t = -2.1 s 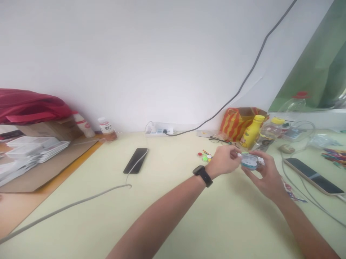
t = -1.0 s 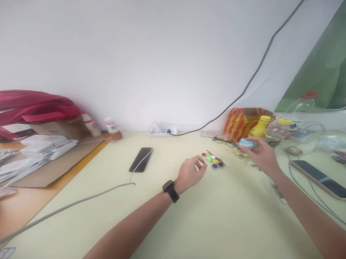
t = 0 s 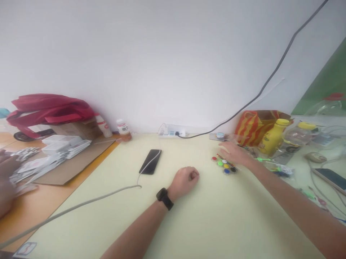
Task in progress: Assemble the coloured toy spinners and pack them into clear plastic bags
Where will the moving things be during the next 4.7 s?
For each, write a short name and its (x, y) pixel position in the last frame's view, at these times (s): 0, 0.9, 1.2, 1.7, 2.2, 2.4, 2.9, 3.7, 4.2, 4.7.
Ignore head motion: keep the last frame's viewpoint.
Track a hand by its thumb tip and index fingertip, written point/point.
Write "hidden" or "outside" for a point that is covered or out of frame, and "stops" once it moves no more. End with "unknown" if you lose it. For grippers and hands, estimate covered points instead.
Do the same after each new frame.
red spinner disc: (214, 158) hidden hidden (195, 174) (194, 173) (194, 173) (183, 162) (190, 168) (194, 173) (197, 175)
red spinner stick: hidden hidden (204, 184) (213, 186) (209, 168) (214, 163) (188, 198) (217, 159) (220, 161) (205, 175)
green spinner disc: (220, 163) hidden hidden (189, 180) (189, 179) (188, 178) (188, 178) (195, 170) stops
green spinner stick: hidden hidden (206, 187) (214, 189) (214, 189) (214, 189) (214, 189) hidden hidden hidden
black spinner stick: (219, 164) (204, 184) (212, 181) (215, 181) (222, 174) stops
blue spinner disc: (227, 171) (195, 195) (194, 190) (201, 166) stops
white spinner disc: (224, 161) (193, 180) (191, 179) (205, 168) stops
yellow spinner disc: (227, 166) (195, 186) (194, 185) (211, 173) stops
left hand: (197, 177)/(199, 177) (196, 172)/(198, 168) (203, 196)/(203, 169) (195, 182)/(199, 174) (198, 180)/(200, 175) (197, 176)/(197, 175) (186, 160)/(182, 162) (194, 168)/(191, 169) (201, 178)/(200, 174) (205, 182)/(205, 175)
right hand: (221, 150)/(219, 146) (196, 192)/(192, 171) (208, 182)/(200, 174) (214, 181)/(208, 179) (212, 174)/(208, 171) (216, 168)/(210, 165) (193, 197)/(187, 201) (218, 164)/(216, 167) (222, 164)/(217, 164) (206, 177)/(200, 173)

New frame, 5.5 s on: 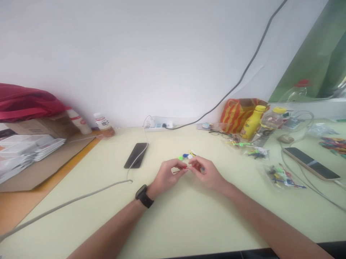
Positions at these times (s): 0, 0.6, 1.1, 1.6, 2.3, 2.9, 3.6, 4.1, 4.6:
left hand: (188, 170)/(188, 169) (186, 165)/(187, 163) (184, 165)/(185, 162) (187, 169)/(188, 165) stops
right hand: (191, 168)/(189, 166) (194, 162)/(191, 159) (196, 162)/(201, 178) (189, 169)/(190, 165) (195, 165)/(200, 178) (190, 167)/(190, 162) (192, 164)/(197, 167) (190, 167)/(194, 165) (192, 165)/(192, 157)

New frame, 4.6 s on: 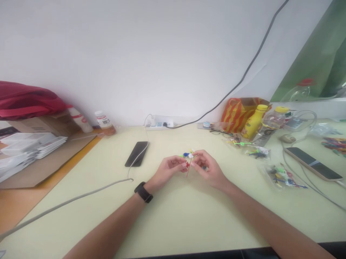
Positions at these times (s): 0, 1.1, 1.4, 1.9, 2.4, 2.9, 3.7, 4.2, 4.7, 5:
red spinner disc: (188, 165) (188, 166) (190, 166) (218, 148) (219, 150) (220, 153) stops
red spinner stick: (189, 167) (190, 167) (192, 169) (217, 146) (219, 150) (221, 153) stops
green spinner disc: (182, 156) (182, 156) (182, 156) (182, 157) (182, 164) (183, 166) (195, 182) (182, 163) (184, 163) (185, 163)
green spinner stick: hidden hidden hidden hidden hidden hidden hidden (191, 159) (182, 164) (184, 165)
left hand: (187, 165)/(188, 164) (187, 166)/(189, 164) (189, 169)/(189, 164) (181, 167)/(184, 157) (183, 166)/(185, 163) (185, 169)/(184, 167) (198, 188)/(198, 183) (188, 167)/(187, 162) stops
right hand: (193, 164)/(193, 156) (190, 167)/(193, 166) (191, 166)/(193, 161) (215, 149)/(214, 149) (210, 153)/(208, 151) (201, 160)/(198, 161) (204, 154)/(206, 157) (195, 159)/(197, 160) (192, 164)/(193, 166) (192, 163)/(193, 162)

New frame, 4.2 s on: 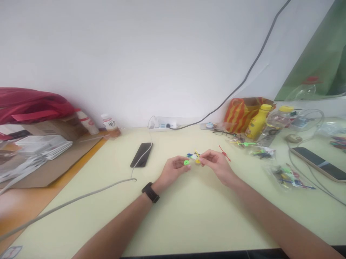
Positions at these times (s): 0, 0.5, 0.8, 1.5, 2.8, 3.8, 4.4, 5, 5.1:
green spinner disc: (187, 163) (189, 163) (190, 163) (193, 166) (193, 162) stops
green spinner stick: (195, 159) (186, 164) (189, 165) (193, 170) (194, 168) (193, 166) (191, 166) (193, 168) (192, 170)
right hand: (199, 160)/(201, 160) (196, 164)/(197, 166) (196, 163)/(197, 163) (198, 161)/(197, 159) (195, 167)/(196, 162) (197, 165)/(200, 163) (200, 159)/(198, 152) (196, 165)/(198, 163) (195, 166)/(197, 163)

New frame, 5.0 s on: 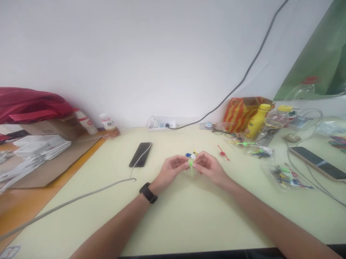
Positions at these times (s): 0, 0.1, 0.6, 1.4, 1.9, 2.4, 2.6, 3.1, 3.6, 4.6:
green spinner disc: (191, 163) (191, 163) (190, 164) (191, 163) (207, 157) (217, 154) stops
green spinner stick: (191, 168) (191, 170) (191, 170) (193, 170) (207, 159) (217, 152) stops
black spinner disc: hidden hidden hidden hidden (202, 159) (202, 159) (203, 159) (192, 164) (186, 163) (185, 164)
black spinner stick: hidden hidden hidden hidden (204, 156) (204, 156) hidden hidden hidden (202, 163)
left hand: (190, 166)/(190, 162) (190, 166)/(190, 162) (189, 165)/(190, 161) (190, 166)/(191, 163) (191, 165)/(191, 164) (192, 168)/(192, 167) (193, 169)/(193, 168) (194, 169)/(194, 161) (191, 167)/(189, 161) (190, 164)/(190, 161)
right hand: (194, 165)/(197, 163) (193, 166)/(196, 163) (197, 164)/(195, 151) (192, 167)/(193, 164) (210, 153)/(207, 149) (215, 154)/(210, 149) (206, 159)/(202, 159) (194, 164)/(193, 167) (203, 162)/(197, 163) (203, 156)/(199, 155)

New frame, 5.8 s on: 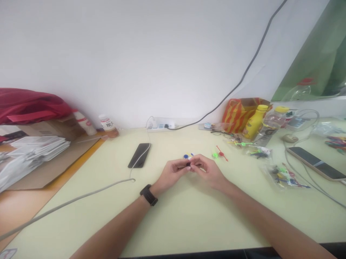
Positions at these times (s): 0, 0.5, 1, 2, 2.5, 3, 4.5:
black spinner stick: (189, 165) (184, 167) (183, 169) (191, 170) stops
left hand: (192, 168)/(196, 162) (192, 169)/(192, 163) (192, 171)/(192, 167) (187, 165)/(189, 160) stops
right hand: (192, 166)/(190, 163) (193, 166)/(190, 164) (193, 165)/(191, 163) (198, 160)/(199, 168) (193, 166)/(196, 165) (197, 162)/(194, 151) (195, 161)/(203, 171)

